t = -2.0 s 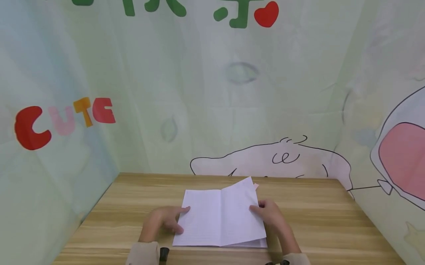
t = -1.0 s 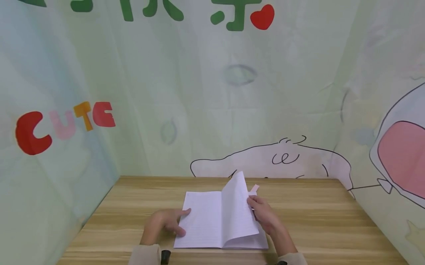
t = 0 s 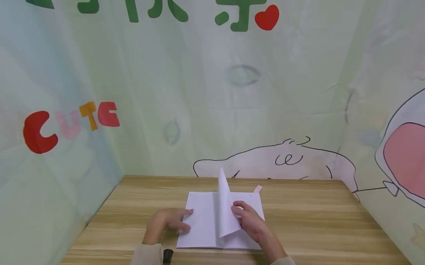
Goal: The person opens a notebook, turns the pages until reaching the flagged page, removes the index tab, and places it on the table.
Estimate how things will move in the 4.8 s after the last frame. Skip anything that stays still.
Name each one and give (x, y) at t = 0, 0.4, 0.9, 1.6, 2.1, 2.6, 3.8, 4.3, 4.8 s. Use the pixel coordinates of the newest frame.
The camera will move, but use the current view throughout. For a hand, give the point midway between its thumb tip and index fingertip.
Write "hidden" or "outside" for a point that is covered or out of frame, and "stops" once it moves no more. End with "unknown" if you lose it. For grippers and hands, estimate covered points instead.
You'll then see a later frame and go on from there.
left hand: (185, 218) (193, 206) (202, 197) (211, 207) (206, 207) (201, 207) (186, 215) (184, 221) (185, 222)
right hand: (223, 204) (217, 208) (210, 211) (207, 213) (217, 212) (228, 207) (247, 212) stops

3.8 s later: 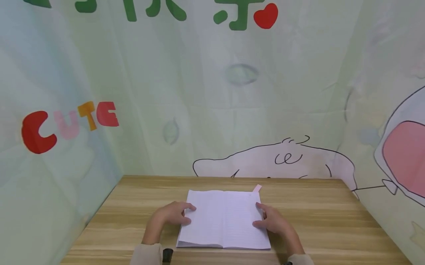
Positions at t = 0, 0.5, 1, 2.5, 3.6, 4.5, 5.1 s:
left hand: (186, 214) (184, 221) (184, 221) (183, 221) (182, 221) (190, 214) (213, 208)
right hand: (247, 211) (245, 213) (245, 213) (247, 213) (235, 199) (216, 207) (210, 209)

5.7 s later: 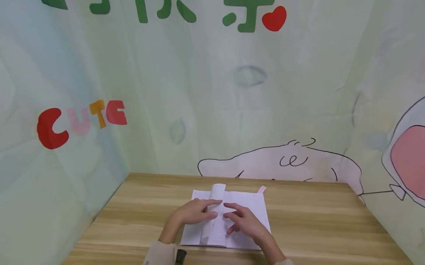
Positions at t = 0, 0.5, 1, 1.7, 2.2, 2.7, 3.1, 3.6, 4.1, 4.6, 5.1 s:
left hand: (211, 207) (209, 207) (199, 210) (188, 214) (187, 217) (186, 219) (186, 220) (187, 222) (188, 221) (190, 215) (194, 212)
right hand: (218, 208) (243, 207) (250, 213) (248, 217) (253, 214) (255, 212) (250, 205) (247, 200) (242, 201) (233, 204) (226, 206)

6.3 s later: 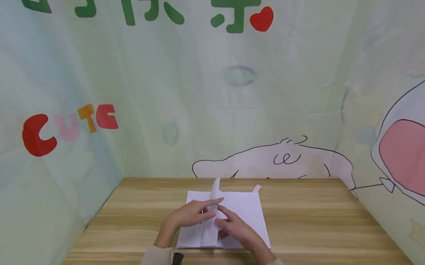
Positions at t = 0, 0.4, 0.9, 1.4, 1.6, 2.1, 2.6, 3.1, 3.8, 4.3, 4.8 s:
left hand: (212, 206) (208, 208) (206, 207) (203, 207) (201, 207) (199, 208) (194, 209) (189, 214) (188, 220) stops
right hand: (208, 212) (213, 209) (226, 205) (234, 204) (234, 206) (242, 209) (246, 210) (245, 213) (244, 217) (244, 214) (241, 217)

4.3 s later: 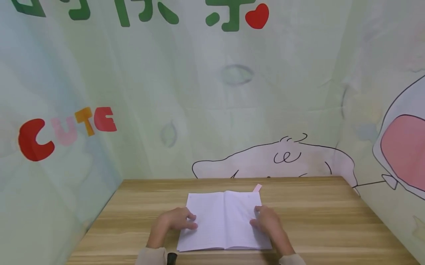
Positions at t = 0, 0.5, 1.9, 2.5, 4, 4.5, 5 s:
right hand: (245, 214) (241, 217) (241, 218) (242, 211) (247, 210) (240, 207) (237, 205)

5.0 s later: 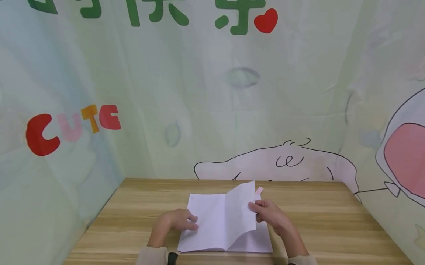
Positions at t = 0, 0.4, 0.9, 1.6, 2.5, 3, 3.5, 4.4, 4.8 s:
left hand: (190, 223) (190, 222) (190, 222) (193, 222) (214, 210) (213, 213) (210, 214) (207, 215) (206, 215)
right hand: (239, 207) (234, 204) (225, 205) (213, 216) (209, 220) (207, 218) (207, 219) (220, 213) (228, 212)

